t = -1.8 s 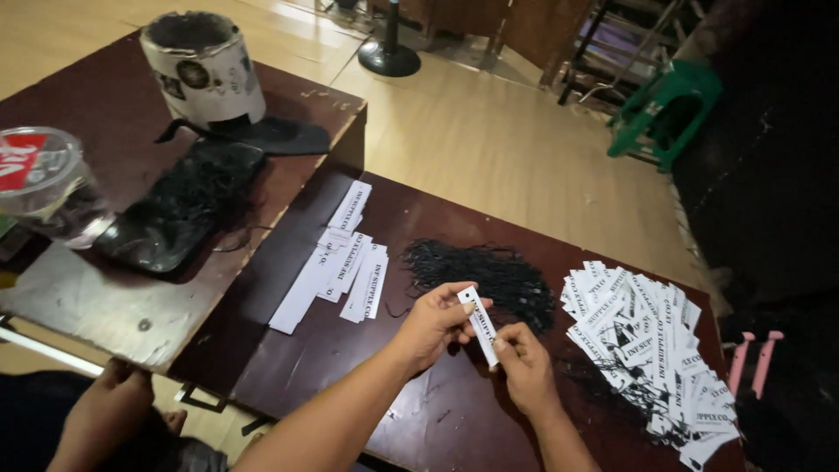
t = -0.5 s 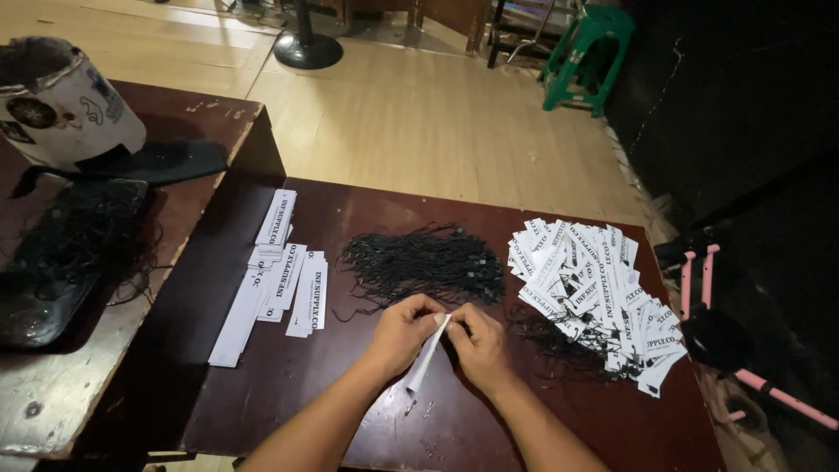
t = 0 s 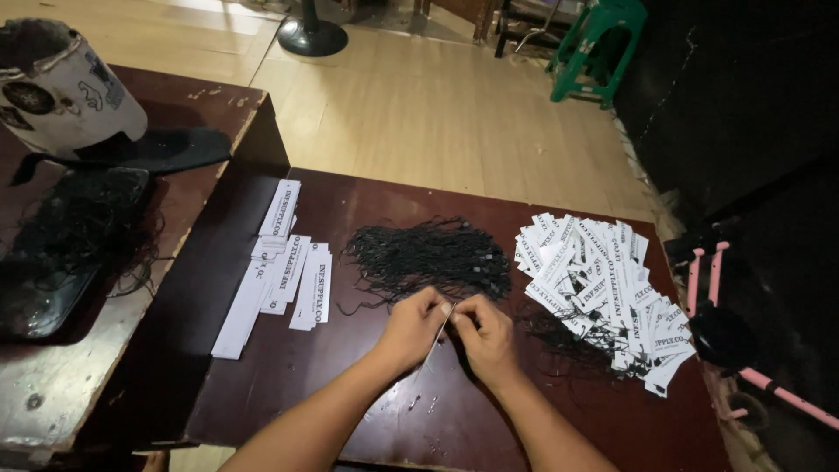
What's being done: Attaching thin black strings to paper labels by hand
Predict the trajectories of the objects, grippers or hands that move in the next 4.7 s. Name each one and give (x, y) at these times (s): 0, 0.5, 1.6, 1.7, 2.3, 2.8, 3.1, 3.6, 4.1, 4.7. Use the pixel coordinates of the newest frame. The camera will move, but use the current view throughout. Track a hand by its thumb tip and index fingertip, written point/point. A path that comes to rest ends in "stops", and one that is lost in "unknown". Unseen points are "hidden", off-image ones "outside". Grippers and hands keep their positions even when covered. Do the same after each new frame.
white printed paper label: (434, 344) (445, 320) (527, 260) (540, 260) (633, 274) (637, 299) stops
thin black string: (450, 312) (452, 293) (451, 284) (449, 284) (591, 317) hidden hidden hidden hidden hidden
left hand: (446, 308)/(449, 312) (441, 285)/(442, 288) (387, 253)/(387, 261) (383, 251)/(379, 257) (411, 272)/(411, 271) (413, 270)/(413, 265) (412, 273)/(415, 264) (412, 278)/(419, 268) (414, 281)/(421, 271) (428, 300)/(428, 286)
right hand: (458, 314)/(455, 311) (458, 304)/(457, 293) (511, 287)/(506, 292) (522, 286)/(519, 291) (612, 294)/(644, 281) (584, 297)/(590, 283) (476, 294)/(468, 285) (438, 300)/(438, 295) (443, 301)/(448, 298) (446, 302)/(449, 299)

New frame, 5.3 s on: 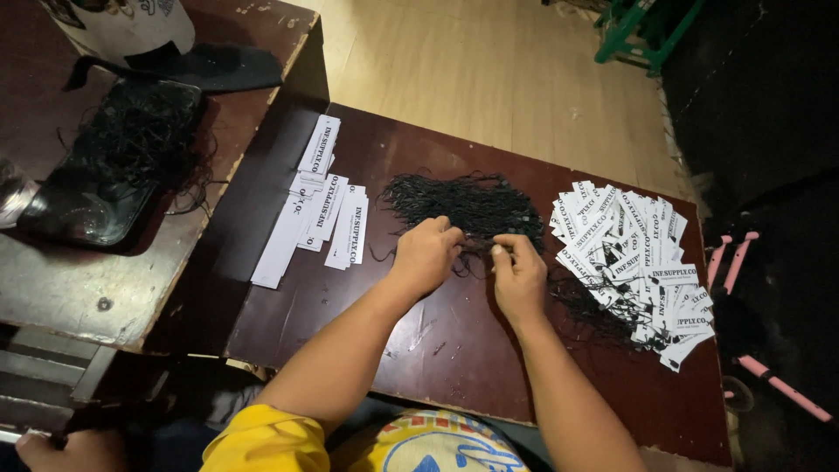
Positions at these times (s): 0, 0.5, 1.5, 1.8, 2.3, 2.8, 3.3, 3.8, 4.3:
thin black string: (478, 241) (464, 248) (496, 252) (491, 241) (495, 250) (476, 259) (476, 259) (475, 261) (469, 264)
left hand: (457, 250)/(454, 247) (456, 243)/(452, 242) (471, 251)/(472, 247) (435, 219)/(436, 216) (472, 238)/(459, 241) (479, 254)/(470, 264) (479, 256)/(464, 266) (379, 220)/(360, 213) (324, 220)/(309, 214)
right hand: (500, 246)/(497, 241) (470, 262)/(472, 256) (529, 244)/(520, 241) (576, 244)/(566, 242) (514, 252)/(517, 241) (479, 265)/(477, 260) (484, 258)/(480, 261) (486, 255)/(481, 257) (478, 257)/(474, 261)

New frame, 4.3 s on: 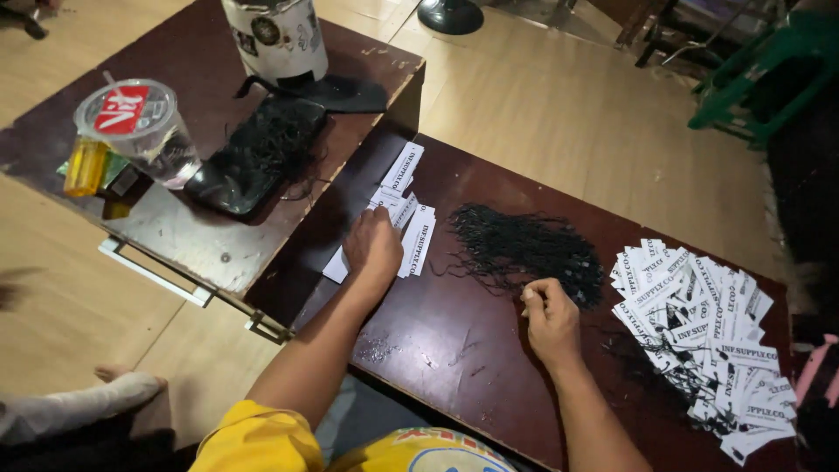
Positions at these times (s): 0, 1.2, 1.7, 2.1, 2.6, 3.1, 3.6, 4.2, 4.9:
white printed paper label: (391, 215) (525, 277) (514, 298) (512, 305) (512, 313) (508, 295) (578, 257) (618, 268) (725, 351)
thin black string: (523, 296) (543, 289) (534, 284) (532, 286) (525, 284) (525, 286) (511, 274) (599, 311) hidden
left hand: (396, 231)/(384, 223) (525, 280)/(531, 251) (529, 282)/(537, 268) (530, 286)/(538, 279) (519, 283)/(520, 288) (515, 274)/(517, 278) (463, 222)/(460, 226) (512, 286)/(513, 278) (513, 281)/(513, 277)
right hand: (533, 290)/(529, 294) (549, 285)/(544, 290) (544, 282)/(541, 287) (545, 285)/(541, 289) (530, 291)/(530, 285) (524, 288)/(529, 287) (568, 283)/(565, 285) (619, 302)/(620, 294) (701, 358)/(730, 355)

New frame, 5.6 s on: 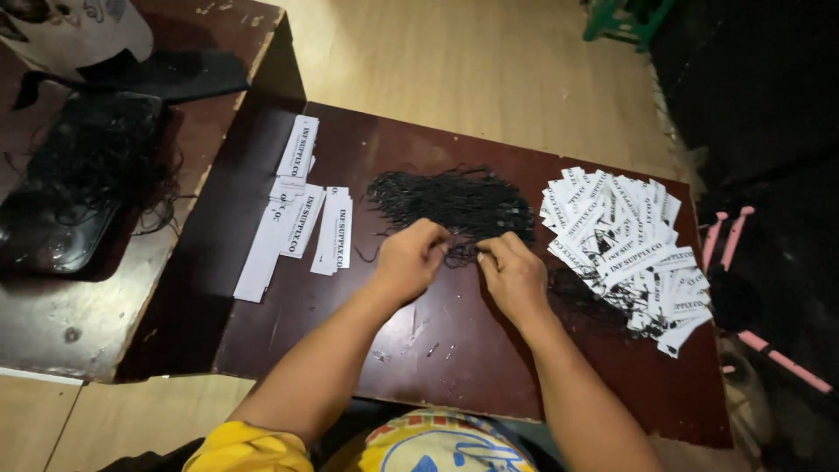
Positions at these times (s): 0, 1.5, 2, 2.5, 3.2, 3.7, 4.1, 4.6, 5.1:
white printed paper label: (341, 231) (341, 231) (341, 231) (341, 231) (311, 214) (313, 236) (382, 238) (470, 254) (466, 272)
thin black string: (463, 248) (470, 251) (464, 269) (468, 266) (466, 265) (467, 265) (466, 262) (488, 248) (482, 248)
left hand: (445, 247)/(447, 237) (461, 256)/(467, 235) (467, 263)/(477, 235) (380, 223)/(360, 216) (322, 223)/(310, 222) (328, 229)/(325, 226) (381, 223)/(390, 214) (479, 248)/(485, 226) (467, 243)/(479, 241)
right hand: (481, 257)/(480, 249) (483, 260)/(481, 244) (465, 267)/(462, 267) (471, 262)/(469, 265) (468, 262)/(466, 266) (469, 261)/(467, 268) (466, 261)/(465, 265) (499, 244)/(496, 248) (492, 246)/(488, 249)

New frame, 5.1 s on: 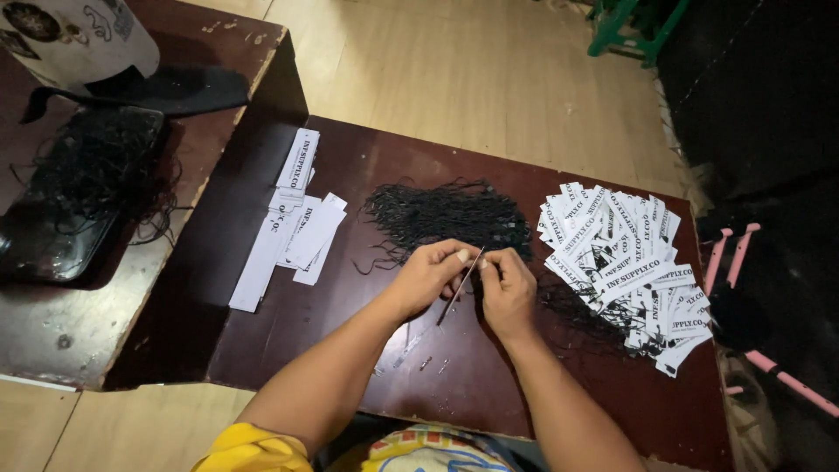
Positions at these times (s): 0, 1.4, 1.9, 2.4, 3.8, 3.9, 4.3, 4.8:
white printed paper label: (460, 286) (512, 230) (545, 224) (694, 277) (636, 270) stops
thin black string: (477, 262) (445, 252) (520, 267) (641, 312) hidden hidden hidden hidden
left hand: (462, 256)/(475, 254) (384, 203)/(382, 206) (435, 226)/(433, 217) (438, 233)/(440, 230) (452, 246)/(455, 238) stops
right hand: (487, 260)/(483, 263) (506, 255)/(501, 259) (533, 260)/(530, 259) (662, 305)/(685, 293) (472, 268)/(475, 265) (473, 268)/(478, 263) (474, 271)/(480, 266) (480, 270)/(483, 267)

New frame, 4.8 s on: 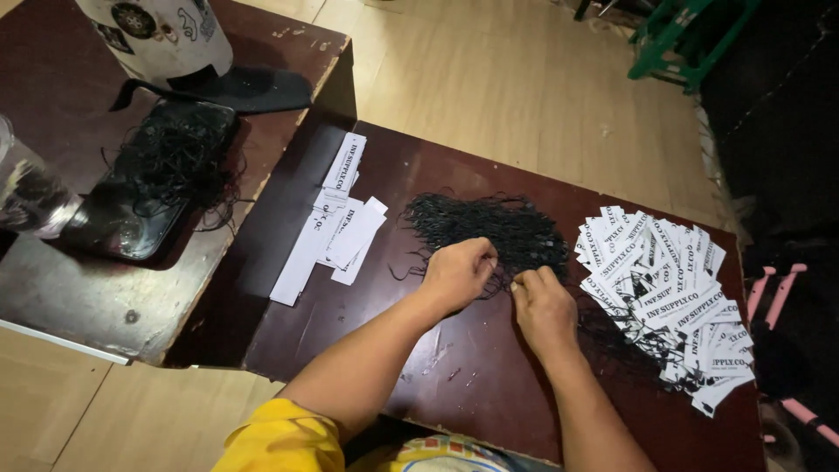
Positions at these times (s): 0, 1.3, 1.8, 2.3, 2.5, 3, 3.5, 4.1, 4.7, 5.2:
white paper label, blank side up: (357, 233) (357, 233) (357, 233) (357, 233) (357, 233) (357, 233) (357, 233) (357, 233) (358, 228) (345, 217)
thin black string: (505, 275) (518, 283) (515, 264) (527, 277) (520, 285) (521, 259) (512, 286) (507, 285) (504, 294) (504, 295)
left hand: (492, 264)/(493, 255) (510, 291)/(516, 275) (484, 250)/(482, 249) (504, 262)/(507, 233) (515, 301)/(525, 275) (469, 227)/(468, 228) (511, 288)/(525, 267) (504, 277)/(512, 254) (357, 244)/(340, 230) (336, 222)/(335, 214)
right hand: (515, 286)/(518, 283) (522, 280)/(525, 277) (547, 276)/(545, 265) (535, 282)/(534, 275) (526, 284)/(530, 279) (596, 277)/(598, 269) (509, 299)/(516, 282) (509, 292)/(507, 295) stops

